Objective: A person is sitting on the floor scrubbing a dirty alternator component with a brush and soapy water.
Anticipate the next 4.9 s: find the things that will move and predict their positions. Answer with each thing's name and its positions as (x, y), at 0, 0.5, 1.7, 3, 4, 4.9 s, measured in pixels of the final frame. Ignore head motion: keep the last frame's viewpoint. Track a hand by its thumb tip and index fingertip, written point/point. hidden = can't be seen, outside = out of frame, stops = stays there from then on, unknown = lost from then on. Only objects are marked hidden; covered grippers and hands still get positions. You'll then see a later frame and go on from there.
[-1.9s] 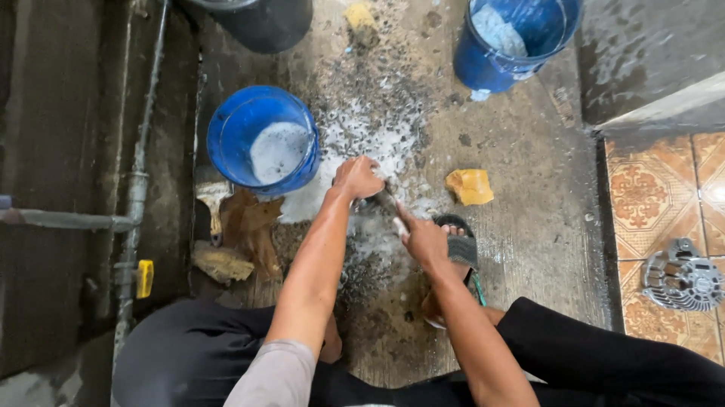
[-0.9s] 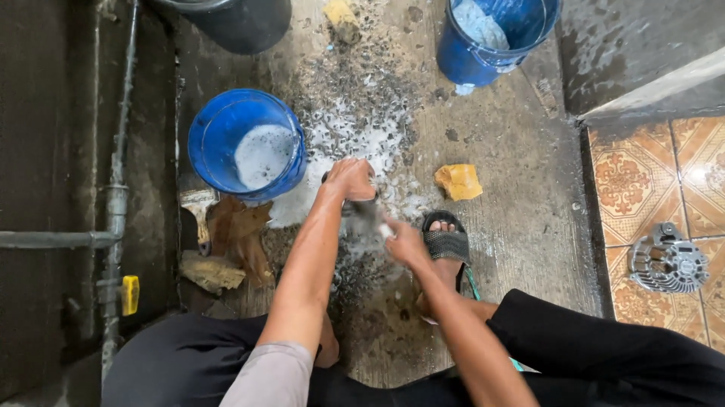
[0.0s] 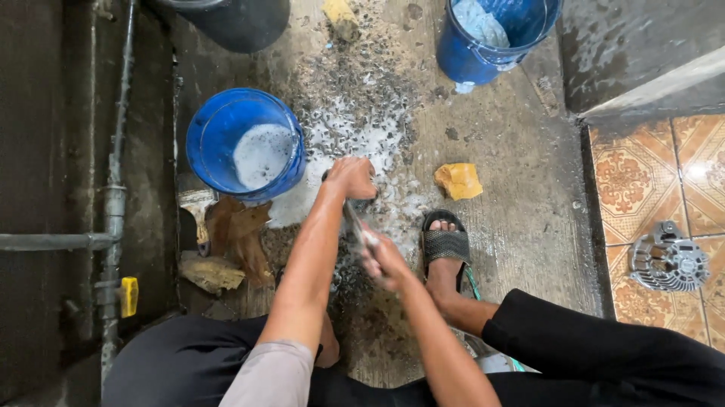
round alternator stator assembly: (353, 193) (342, 192) (342, 192) (356, 188) (365, 176) (370, 172)
soapy scrubbing brush: (358, 225) (366, 141) (294, 151) (393, 225) (387, 217) (380, 222)
blue bucket of soapy water: (246, 144) (246, 144) (264, 147) (221, 137) stops
left hand: (365, 186)/(365, 189) (378, 207)/(376, 167) (281, 185)/(239, 175) (373, 195)/(345, 203) (373, 162)/(354, 183) (390, 166)/(341, 180)
right hand: (365, 230)/(357, 228) (403, 190)/(385, 148) (302, 168)/(315, 160) (411, 237)/(407, 245) (390, 239)/(389, 211) (381, 228)/(377, 219)

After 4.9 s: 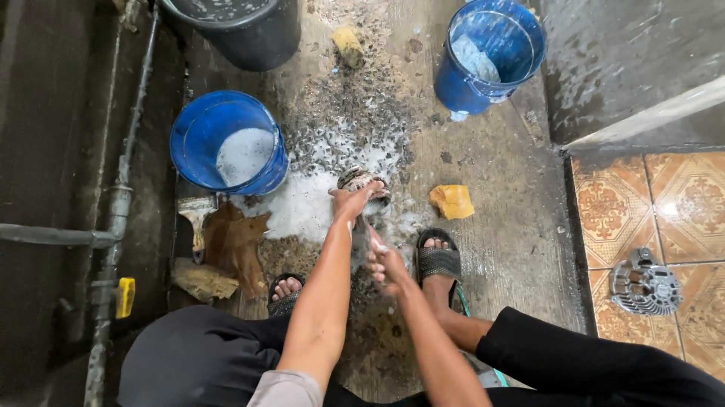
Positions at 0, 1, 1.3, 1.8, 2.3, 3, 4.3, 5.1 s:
round alternator stator assembly: (364, 188) (369, 182) (370, 185) (371, 181) (376, 178) (374, 180) (392, 171) (401, 167)
soapy scrubbing brush: (372, 234) (377, 220) (384, 227) (383, 225) (388, 215) (392, 213) stops
left hand: (383, 181)/(335, 194) (380, 179)/(354, 199) (373, 178)/(357, 199) (383, 172)/(358, 195) (391, 166)/(367, 191) (385, 168)/(371, 191) (407, 162)/(372, 167) (413, 153)/(376, 173)
right hand: (373, 239)/(368, 232) (389, 230)/(393, 248) (385, 236)/(386, 232) (385, 233)/(385, 225) (393, 215)/(401, 239) (395, 225)/(396, 207) (402, 196)/(410, 220) (396, 220)/(399, 219)

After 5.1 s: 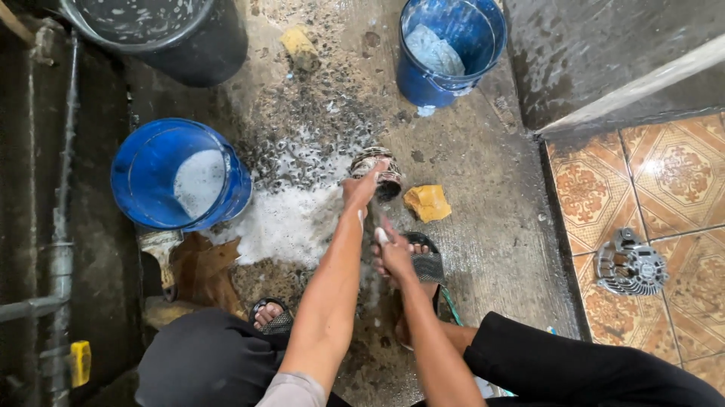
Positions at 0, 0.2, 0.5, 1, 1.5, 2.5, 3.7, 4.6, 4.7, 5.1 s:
round alternator stator assembly: (377, 173) (378, 174) (379, 174) (379, 173) (381, 175) (383, 177) (386, 185) (374, 193) (369, 196) (350, 203)
soapy scrubbing brush: (379, 223) (388, 214) (388, 218) (391, 217) (389, 217) (395, 215) (414, 189) (425, 234) (428, 234) (442, 229)
left hand: (388, 159)/(352, 180) (390, 157)/(355, 182) (385, 158)/(354, 181) (385, 160)/(354, 183) (390, 161)/(353, 183) (400, 191)/(354, 166) (400, 183)/(397, 166) (386, 192)/(338, 195) (376, 189)/(344, 226) (328, 192)/(333, 204)
right hand: (378, 230)/(381, 226) (389, 234)/(399, 207) (387, 224)/(391, 220) (391, 231)/(393, 223) (388, 230)/(388, 220) (393, 219)/(397, 212) (421, 204)/(430, 215) (440, 259)/(435, 240) (444, 259)/(440, 241) (450, 255)/(454, 235)

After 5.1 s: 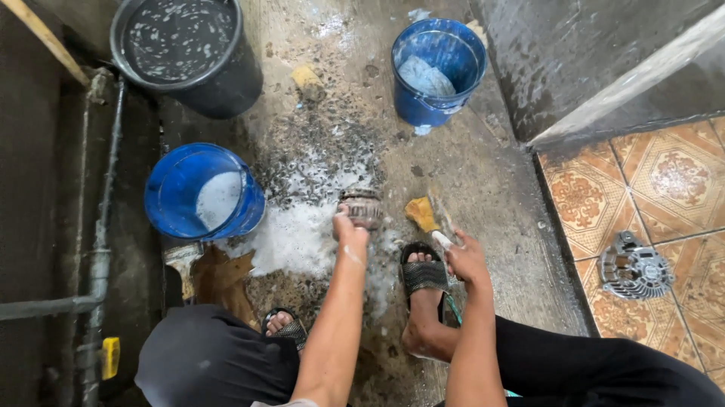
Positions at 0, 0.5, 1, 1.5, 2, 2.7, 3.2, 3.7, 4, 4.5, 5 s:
round alternator stator assembly: (360, 209) (358, 226) (357, 231) (357, 241) (364, 239) (374, 235) (381, 198) (377, 200) (380, 196) (391, 197) (417, 206)
soapy scrubbing brush: (443, 226) (399, 223) (388, 237) (387, 234) (393, 232) (400, 238) (419, 232) (420, 211) (426, 217) (432, 204) (449, 232)
left hand: (340, 199)/(345, 211) (330, 213)/(339, 233) (328, 227)/(332, 236) (335, 223)/(339, 239) (345, 224)/(340, 240) (350, 214)/(354, 224) (356, 181)/(362, 187) (360, 180)/(367, 201) (364, 183)/(375, 206) (375, 184)/(378, 201) (397, 191)/(387, 220)
right hand: (451, 248)/(456, 232) (412, 244)/(418, 232) (383, 254)/(393, 250) (380, 240)/(396, 245) (385, 241)/(401, 246) (394, 245)/(409, 239) (429, 261)/(425, 252) (423, 243)/(416, 240) (423, 249)/(418, 252) (430, 236)/(422, 241) (449, 246)/(434, 251)

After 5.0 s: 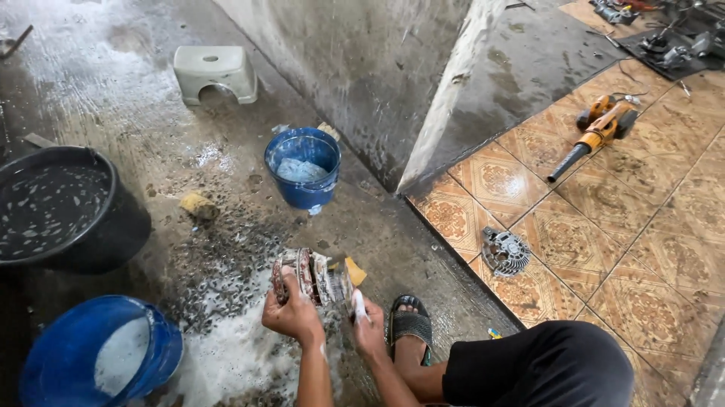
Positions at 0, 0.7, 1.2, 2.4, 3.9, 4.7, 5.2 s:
round alternator stator assembly: (308, 278) (310, 292) (306, 287) (313, 282) (328, 287) (320, 288) (311, 281)
soapy scrubbing brush: (350, 288) (350, 295) (346, 297) (351, 299) (368, 301) (358, 299) (353, 295)
left hand: (286, 274)/(287, 303) (269, 291)/(285, 289) (265, 289)/(280, 289) (273, 281)/(292, 288) (285, 284)/(304, 284) (275, 286)/(296, 284) (257, 284)/(276, 281)
right hand: (356, 300)/(345, 311) (358, 294)/(356, 276) (353, 291)/(350, 276) (363, 313)/(353, 291) (379, 308)/(368, 283) (368, 300)/(365, 278) (356, 310)/(353, 293)

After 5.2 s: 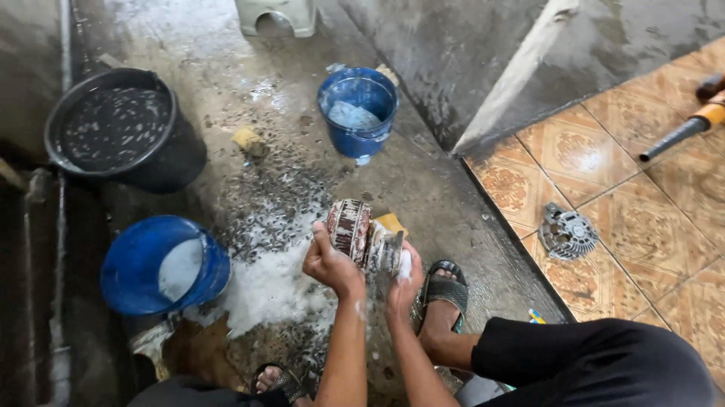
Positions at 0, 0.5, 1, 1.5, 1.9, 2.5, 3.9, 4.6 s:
round alternator stator assembly: (360, 235) (346, 236) (346, 237) (346, 237) (342, 235) (360, 240) (339, 240) (341, 240)
soapy scrubbing brush: (399, 256) (390, 255) (394, 253) (378, 262) (392, 252) (415, 254) (418, 250) (389, 253)
left hand: (307, 230)/(326, 230) (309, 230)/(318, 227) (301, 223)/(319, 225) (301, 219)/(317, 223) (299, 218)/(316, 221) (315, 214)/(322, 214) (289, 219)/(308, 223) (299, 222)/(314, 222)
right hand: (399, 271)/(398, 253) (396, 255)/(393, 239) (405, 244)/(413, 224) (388, 249)/(411, 223) (404, 243)/(426, 218) (430, 248)/(451, 228) (427, 246)/(431, 232) (408, 248)/(413, 223)

